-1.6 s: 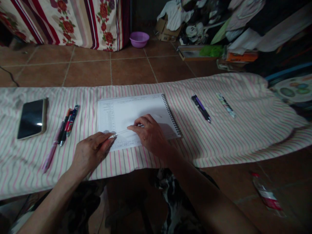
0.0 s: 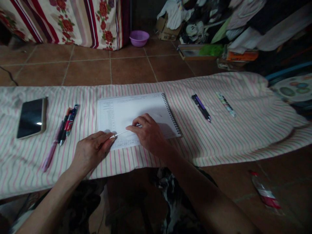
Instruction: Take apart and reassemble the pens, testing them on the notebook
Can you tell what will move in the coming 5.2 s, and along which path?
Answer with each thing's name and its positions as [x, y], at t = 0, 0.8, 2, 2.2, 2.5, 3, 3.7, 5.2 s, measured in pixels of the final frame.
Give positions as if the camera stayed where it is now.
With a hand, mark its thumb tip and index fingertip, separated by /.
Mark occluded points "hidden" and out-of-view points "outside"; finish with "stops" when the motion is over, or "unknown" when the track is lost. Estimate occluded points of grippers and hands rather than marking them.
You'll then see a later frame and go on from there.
clear white pen barrel: [111, 138] [111, 138] [119, 135] [119, 133] [118, 126] [119, 127] [122, 126] [118, 125]
thin pen ink refill: [126, 131] [126, 131] [125, 133] [126, 131] [127, 122] [125, 124] [128, 123] [125, 121]
small metal pen spring: hidden hidden [148, 118] [148, 118] [148, 118] [148, 118] [148, 118] [134, 119]
left hand: [113, 141]/[115, 135] [114, 141]/[115, 135] [121, 137]/[122, 132] [121, 136]/[123, 132] [118, 129]/[119, 127] [119, 129]/[119, 127] [123, 129]/[122, 127] [118, 127]/[118, 125]
right hand: [132, 131]/[127, 129] [133, 130]/[127, 129] [121, 136]/[117, 122] [121, 134]/[118, 118] [137, 116]/[133, 111] [156, 112]/[153, 109] [149, 118]/[147, 119] [136, 118]/[135, 115]

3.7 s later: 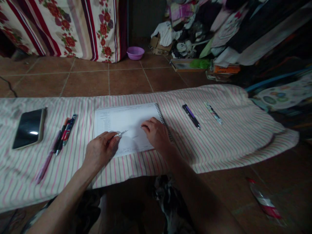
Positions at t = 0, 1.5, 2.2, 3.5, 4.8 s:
clear white pen barrel: [117, 135] [114, 134] [112, 133] stops
thin pen ink refill: [124, 132] [121, 130] [117, 131] hidden [117, 130]
small metal pen spring: [143, 127] [128, 128] [121, 130] [116, 132] [122, 128]
left hand: [118, 138]/[118, 136] [114, 136]/[114, 134] [111, 136]/[111, 134] stops
right hand: [143, 127]/[141, 127] [131, 127]/[130, 125] [123, 129]/[122, 129] [119, 135]/[116, 132] [125, 127]/[124, 126]

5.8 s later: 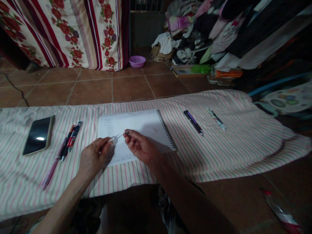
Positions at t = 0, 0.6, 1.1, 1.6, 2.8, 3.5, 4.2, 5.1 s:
small metal pen spring: [126, 133] [121, 133] [121, 134] [120, 135] [118, 138] stops
right hand: [128, 131]/[128, 132] [124, 132]/[122, 131] [124, 132]/[122, 131] [123, 133]/[121, 132] [120, 136]/[118, 136] stops

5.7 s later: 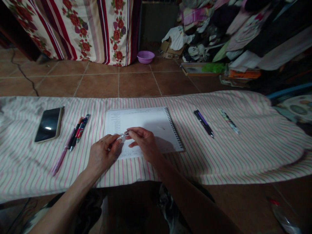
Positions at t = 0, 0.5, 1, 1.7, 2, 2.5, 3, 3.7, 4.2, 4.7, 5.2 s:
small metal pen spring: [127, 133] [131, 131] [132, 131] [133, 130] [131, 131] [131, 133] [131, 134] [130, 135] [129, 136] stops
right hand: [129, 131]/[127, 130] [134, 127]/[133, 128] [135, 127]/[135, 128] [135, 130]/[131, 127] [133, 132]/[129, 129] [132, 135]/[129, 132] [134, 134]/[130, 133] [133, 135]/[129, 135] [133, 136]/[128, 137] [131, 138]/[127, 132] [129, 139]/[125, 132]

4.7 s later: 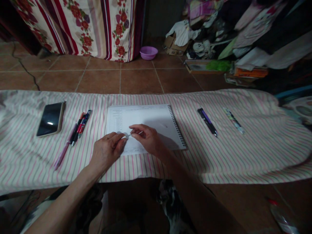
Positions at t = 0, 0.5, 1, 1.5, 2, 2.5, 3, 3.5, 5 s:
clear white pen barrel: [124, 137] [124, 137] [124, 135] [125, 135] [127, 135] [128, 133] stops
small metal pen spring: [131, 133] [129, 134] [130, 133] [130, 133] [131, 133] [136, 130] [138, 130] [138, 129] [135, 130]
clear pen tip cone: [165, 125] [165, 125] [165, 125] [165, 125] [165, 125] [165, 126] [165, 126] [156, 126] [139, 128]
left hand: [124, 140]/[124, 138] [125, 139]/[125, 138] [124, 138]/[126, 136] [125, 138]/[127, 135] [128, 138]/[129, 135] [128, 136]/[128, 134] [132, 136]/[131, 134] [132, 135]/[131, 133] [129, 135]/[129, 133]
right hand: [133, 134]/[129, 129] [131, 136]/[127, 129] [131, 136]/[129, 127] [131, 135]/[130, 132] [132, 135]/[131, 133] [165, 122]/[164, 120] [165, 127]/[163, 126] [156, 127]/[153, 126] [140, 128]/[140, 125]

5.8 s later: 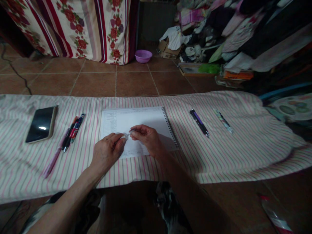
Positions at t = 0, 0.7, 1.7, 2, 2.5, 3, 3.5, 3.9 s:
right hand: [130, 133]/[131, 130] [129, 135]/[129, 131] [128, 134]/[129, 135] [128, 135]/[129, 137] [130, 135]/[129, 129] [131, 134]/[131, 137] [131, 135]/[129, 135] [130, 136]/[129, 131]

